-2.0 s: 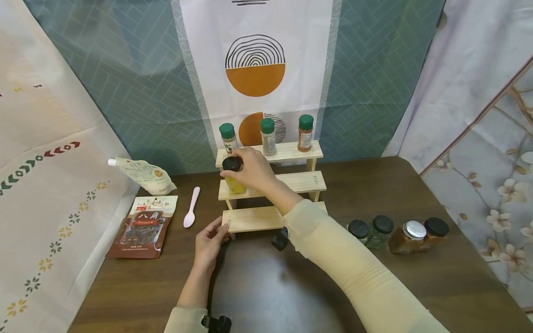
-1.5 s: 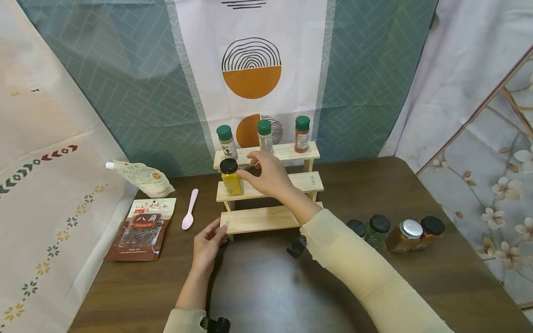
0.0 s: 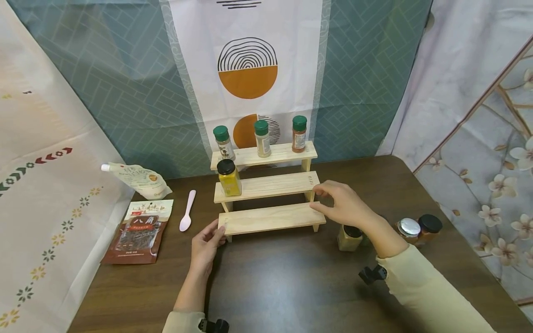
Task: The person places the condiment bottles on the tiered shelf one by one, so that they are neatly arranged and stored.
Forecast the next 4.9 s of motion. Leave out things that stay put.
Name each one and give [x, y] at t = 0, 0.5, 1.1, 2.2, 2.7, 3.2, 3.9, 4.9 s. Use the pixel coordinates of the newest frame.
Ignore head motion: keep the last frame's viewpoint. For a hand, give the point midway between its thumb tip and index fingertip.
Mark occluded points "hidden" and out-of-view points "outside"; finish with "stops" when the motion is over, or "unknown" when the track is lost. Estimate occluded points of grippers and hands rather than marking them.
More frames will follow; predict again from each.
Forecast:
black-lidded jar of beige powder: [349, 238] [349, 238] [355, 237] [342, 214] [328, 197] [308, 182] [281, 177] [266, 173]
right hand: [309, 200] [338, 215] [345, 233] [335, 206] [322, 187] [299, 174] [274, 167] [257, 163]

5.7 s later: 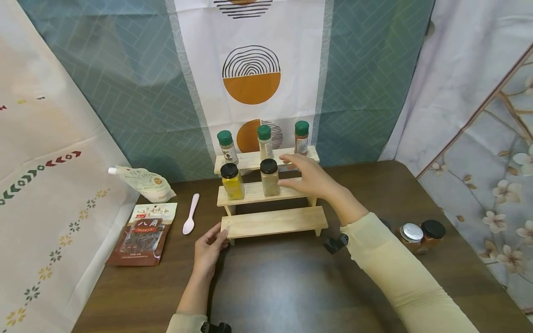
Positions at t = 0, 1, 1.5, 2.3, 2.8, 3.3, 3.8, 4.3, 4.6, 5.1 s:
black-lidded jar of green herbs: [384, 225] [384, 225] [384, 225] [382, 236] [375, 230] [354, 192] [321, 176] [310, 175] stops
right hand: [277, 170] [330, 195] [353, 205] [374, 231] [369, 220] [351, 184] [318, 166] [306, 163] [303, 162] [312, 163]

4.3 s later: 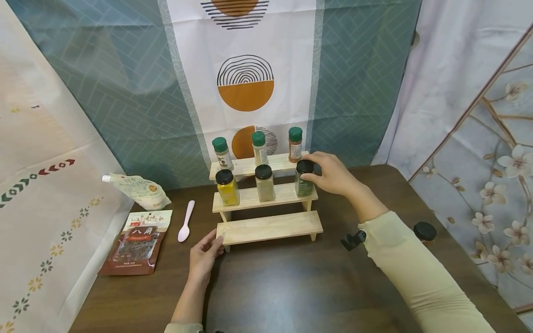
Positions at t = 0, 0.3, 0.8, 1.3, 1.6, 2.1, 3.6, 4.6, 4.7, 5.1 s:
silver-lidded jar of brown spice: [396, 244] [396, 244] [396, 244] [396, 244] [396, 244] [396, 244] [385, 238] [324, 216] [320, 216] [306, 217]
right hand: [300, 167] [297, 167] [306, 167] [326, 181] [338, 190] [362, 201] [380, 232] [321, 210] [316, 210] [299, 210]

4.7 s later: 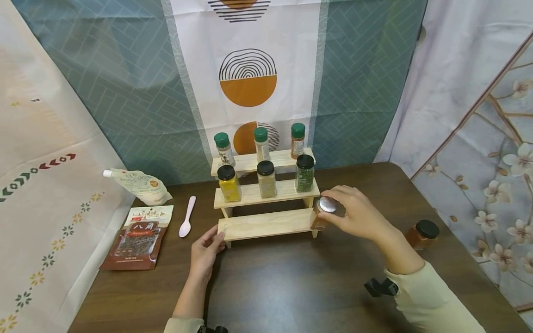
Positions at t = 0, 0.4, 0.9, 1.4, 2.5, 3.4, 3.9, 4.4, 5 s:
silver-lidded jar of brown spice: [323, 214] [309, 214] [289, 215] [272, 216] [253, 215] stops
right hand: [318, 208] [301, 207] [281, 208] [264, 209] [244, 209] [314, 210] [380, 210] [412, 226] [412, 227]

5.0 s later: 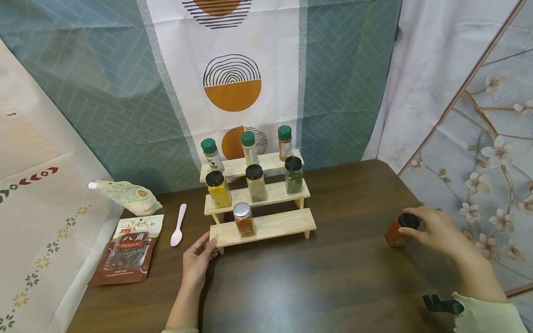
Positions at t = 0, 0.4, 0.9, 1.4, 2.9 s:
black-lidded jar of red powder: [401, 230] [393, 224] [364, 210] [331, 208] [282, 212]
right hand: [400, 222] [391, 215] [363, 202] [329, 198] [276, 204]

